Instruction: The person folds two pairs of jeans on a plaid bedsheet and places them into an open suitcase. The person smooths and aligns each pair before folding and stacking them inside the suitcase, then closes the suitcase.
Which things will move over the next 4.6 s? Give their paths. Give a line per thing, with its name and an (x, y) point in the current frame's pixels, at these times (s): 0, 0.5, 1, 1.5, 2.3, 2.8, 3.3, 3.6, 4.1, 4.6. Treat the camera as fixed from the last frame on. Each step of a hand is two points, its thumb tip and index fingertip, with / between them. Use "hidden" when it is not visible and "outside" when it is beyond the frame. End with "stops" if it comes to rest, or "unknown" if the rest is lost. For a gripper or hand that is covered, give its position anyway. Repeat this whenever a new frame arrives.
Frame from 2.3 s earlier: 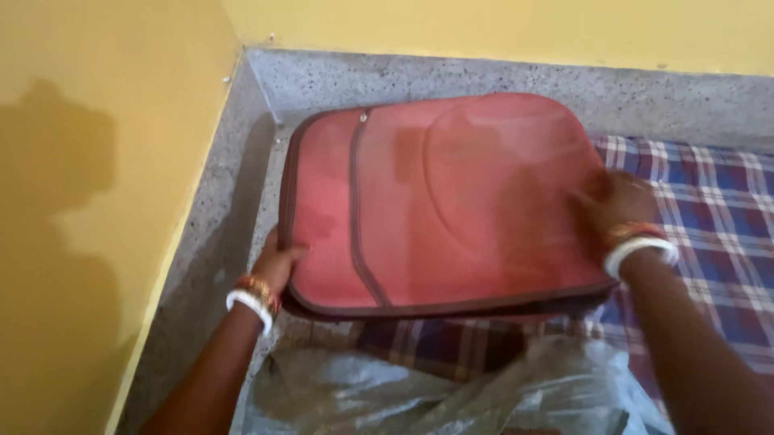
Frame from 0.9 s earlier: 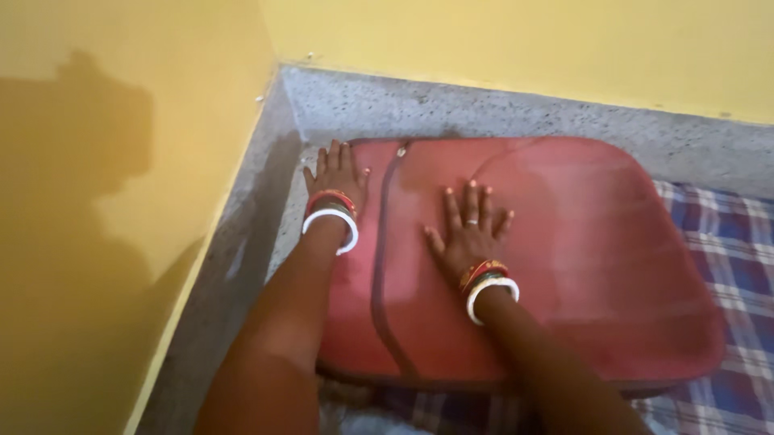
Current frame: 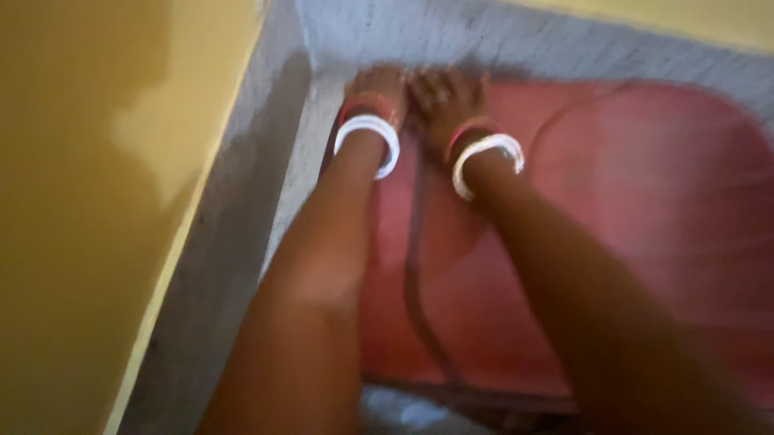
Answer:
left hand: (401, 80)/(402, 83) (381, 65)/(377, 69) (373, 61)/(366, 62) (369, 59)/(360, 55) (358, 59)/(348, 48) (347, 58)/(334, 43) (354, 54)/(355, 64) (353, 58)/(358, 61) (351, 61)/(363, 55) (347, 58)/(351, 62)
right hand: (410, 123)/(412, 78) (390, 125)/(390, 81) (392, 128)/(393, 85) (389, 118)/(388, 73) (398, 115)/(399, 69) (403, 102)/(405, 56) stops

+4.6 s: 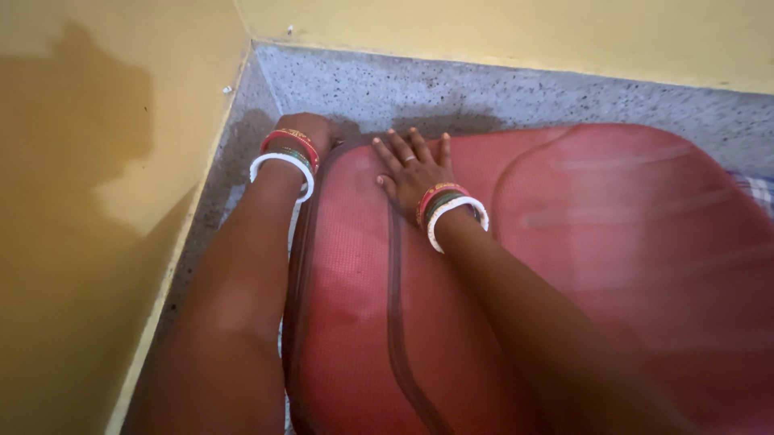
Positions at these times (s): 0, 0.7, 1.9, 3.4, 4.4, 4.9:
red suitcase: (544, 284) (533, 286) (596, 321) (565, 314) (584, 294) (570, 308)
left hand: (330, 140)/(335, 140) (290, 168)/(296, 168) (371, 324)/(338, 289) (457, 402)/(398, 333) (399, 305)/(353, 274) (398, 306)/(353, 275)
right hand: (379, 177)/(377, 138) (377, 178)/(375, 139) (383, 347)/(375, 297) (597, 311)/(620, 266) (374, 202)/(375, 184) (361, 220)/(379, 202)

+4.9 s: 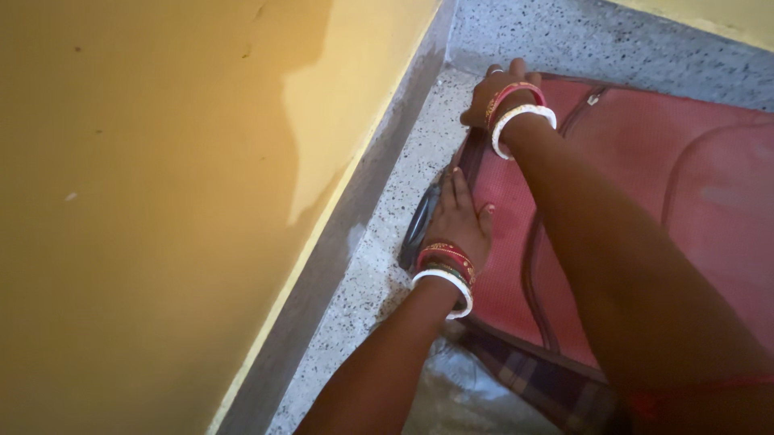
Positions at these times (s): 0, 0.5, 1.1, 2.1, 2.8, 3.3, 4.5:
red suitcase: (671, 248) (675, 252) (682, 251) (722, 258) (692, 266) (744, 323) (676, 261)
left hand: (490, 207)/(450, 167) (493, 208)/(452, 166) (491, 210)/(451, 167) (418, 195)/(434, 178) (448, 255)/(428, 230) (443, 326)/(435, 291) (401, 283)/(397, 277)
right hand: (464, 120)/(485, 108) (478, 132)/(483, 119) (461, 115)/(465, 103) (445, 174)/(453, 170) (437, 211)/(438, 207) (433, 310)/(431, 301) (414, 289)/(419, 290)

